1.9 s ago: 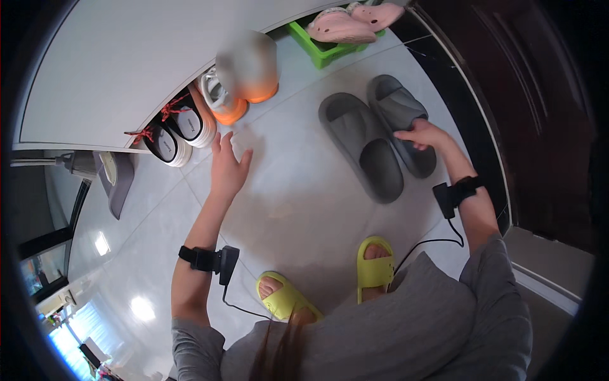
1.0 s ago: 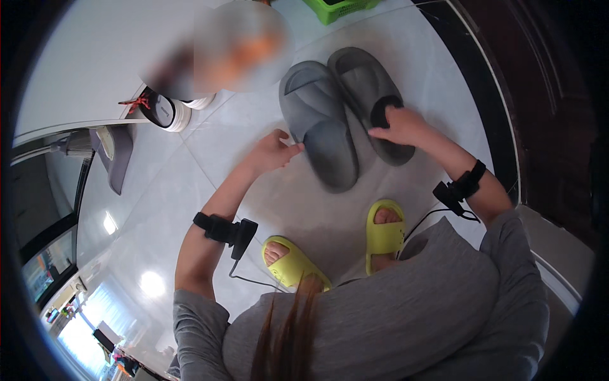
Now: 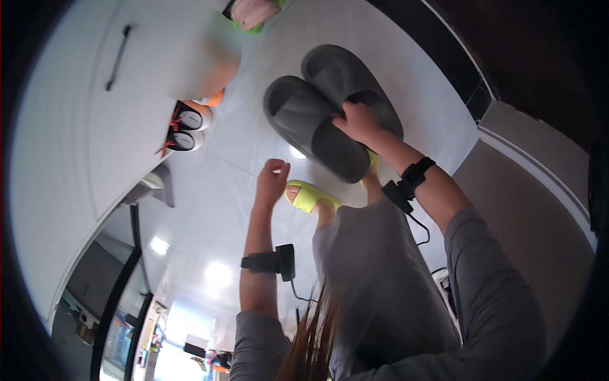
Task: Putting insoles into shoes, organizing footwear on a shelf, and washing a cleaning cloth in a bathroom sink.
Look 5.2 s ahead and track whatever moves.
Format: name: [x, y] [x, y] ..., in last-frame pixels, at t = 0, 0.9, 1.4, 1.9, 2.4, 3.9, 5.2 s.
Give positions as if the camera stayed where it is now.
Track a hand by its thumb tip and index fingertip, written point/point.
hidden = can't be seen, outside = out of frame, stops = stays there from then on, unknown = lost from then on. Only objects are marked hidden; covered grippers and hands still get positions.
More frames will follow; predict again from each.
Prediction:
gray slide slipper: [315, 128] [376, 283] [395, 279] [416, 266] [424, 246] [445, 215] [451, 199]
gray slide slipper: [354, 90] [422, 294] [415, 289] [428, 278] [432, 257] [454, 235] [459, 219]
left hand: [289, 164]/[284, 163] [351, 261]/[342, 250] [402, 267]/[402, 257] [425, 247]/[426, 236] [445, 220]/[447, 212] [465, 177]/[475, 178] [459, 182]/[470, 177]
right hand: [335, 120]/[347, 115] [393, 289]/[396, 286] [401, 285]/[401, 283] [419, 273]/[419, 272] [427, 254]/[428, 252] [451, 224]/[451, 225] [456, 208]/[457, 210]

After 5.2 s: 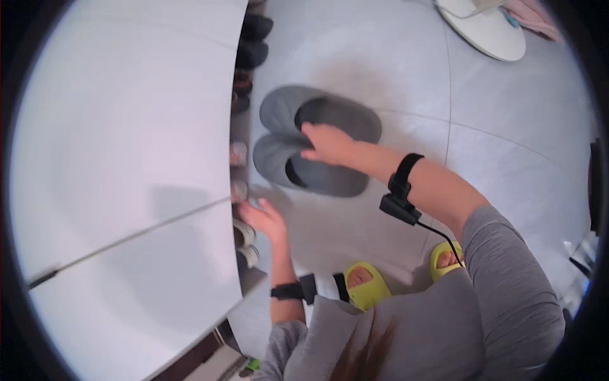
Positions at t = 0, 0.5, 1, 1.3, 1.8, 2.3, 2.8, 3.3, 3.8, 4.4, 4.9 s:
gray slide slipper: [309, 170] [301, 169] [293, 250] [294, 247] [297, 235] [297, 270] [292, 257] [292, 258] [290, 259] [295, 256] [295, 256]
gray slide slipper: [320, 114] [319, 120] [297, 216] [298, 214] [300, 198] [291, 235] [297, 224] [296, 221] [276, 218] [317, 206] [285, 203]
white sneaker with pink heel: [238, 191] [238, 191] [238, 191] [238, 191] [238, 191] [238, 191] [238, 191] [238, 191] [238, 191] [233, 185] [230, 172]
left hand: [268, 203]/[242, 205] [301, 183]/[269, 184] [292, 266]/[272, 260] [294, 261]/[273, 255] [295, 248]/[279, 245] [292, 279]/[278, 275] [292, 267]/[283, 265] [291, 267]/[281, 265] [284, 270]/[262, 271] [228, 184]/[219, 189] [223, 166]/[223, 170]
right hand: [309, 152]/[312, 133] [349, 140]/[342, 120] [336, 233]/[324, 221] [335, 222]/[325, 213] [337, 200]/[326, 180] [327, 239]/[308, 218] [322, 220]/[304, 209] [318, 218]/[302, 207] [306, 220]/[291, 204] [332, 186]/[328, 173] [256, 153]/[251, 136]

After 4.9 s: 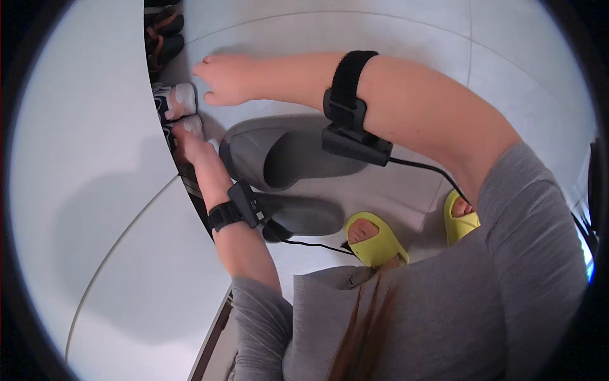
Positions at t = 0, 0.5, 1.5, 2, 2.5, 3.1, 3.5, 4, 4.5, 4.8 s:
gray slide slipper: [290, 215] [290, 215] [290, 215] [290, 215] [290, 215] [233, 170] [194, 154] [200, 154] stops
gray slide slipper: [290, 150] [290, 150] [290, 150] [290, 150] [292, 160] [240, 108] [186, 107] [192, 111] stops
white sneaker with pink heel: [184, 130] [183, 138] outside [233, 6] stops
white sneaker with pink heel: [175, 101] [172, 106] outside outside stops
left hand: [177, 124]/[179, 128] [188, 118]/[190, 123] [308, 7]/[251, 10] [280, 164]/[274, 146] [305, 239]/[318, 238] [248, 187]/[249, 185] [203, 167]/[208, 161] [220, 187]/[219, 182] [302, 83]/[313, 80] [276, 35]/[261, 38]
right hand: [212, 97]/[203, 77] [183, 123]/[166, 99] outside outside [352, 153]/[348, 128] [271, 83]/[267, 72] [211, 97]/[204, 83] [254, 72]/[245, 73] [302, 40]/[295, 34] outside

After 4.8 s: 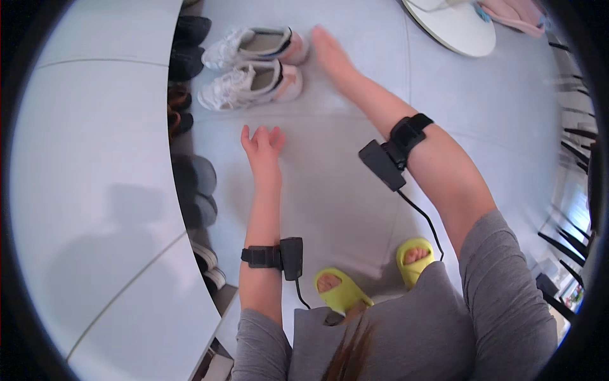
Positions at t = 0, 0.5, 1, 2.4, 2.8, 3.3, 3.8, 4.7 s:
left hand: [262, 129]/[250, 127] [282, 201]/[285, 199] [327, 372]/[328, 363] unknown
right hand: [309, 37]/[312, 32] [367, 127]/[385, 114] [488, 328]/[482, 315] outside outside outside [488, 373]/[486, 372] [516, 359]/[516, 357]

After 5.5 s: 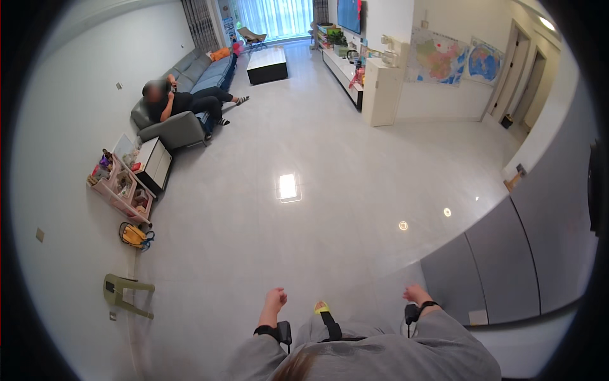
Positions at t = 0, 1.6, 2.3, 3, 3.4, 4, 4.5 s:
left hand: [283, 294]/[283, 288] [291, 107]/[291, 107] [278, 77]/[279, 77] [273, 64]/[274, 64] [277, 57]/[278, 57] [283, 48]/[284, 48] [278, 47]/[278, 47]
right hand: [406, 286]/[404, 288] [367, 136]/[367, 139] [319, 74]/[319, 77] [316, 60]/[316, 62] [322, 59]/[321, 61] [321, 51]/[321, 53] [304, 44]/[304, 46]

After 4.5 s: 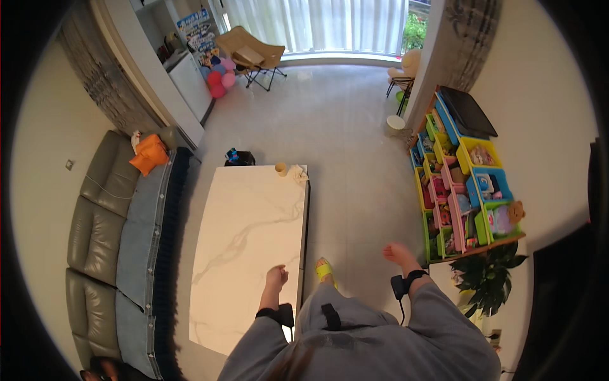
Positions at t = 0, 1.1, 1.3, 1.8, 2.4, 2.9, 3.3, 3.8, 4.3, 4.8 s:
white cleaning cloth: [298, 174] [298, 175] [301, 185] [308, 152] [422, 211] outside outside hidden hidden hidden
left hand: [280, 265]/[282, 264] [304, 214]/[307, 212] [307, 215]/[309, 213] [290, 161]/[303, 171] [409, 212]/[409, 219] [443, 372]/[438, 369] outside unknown
right hand: [387, 242]/[385, 245] [302, 183]/[307, 182] [307, 196]/[310, 196] [316, 155]/[313, 160] [433, 231]/[434, 227] outside outside unknown

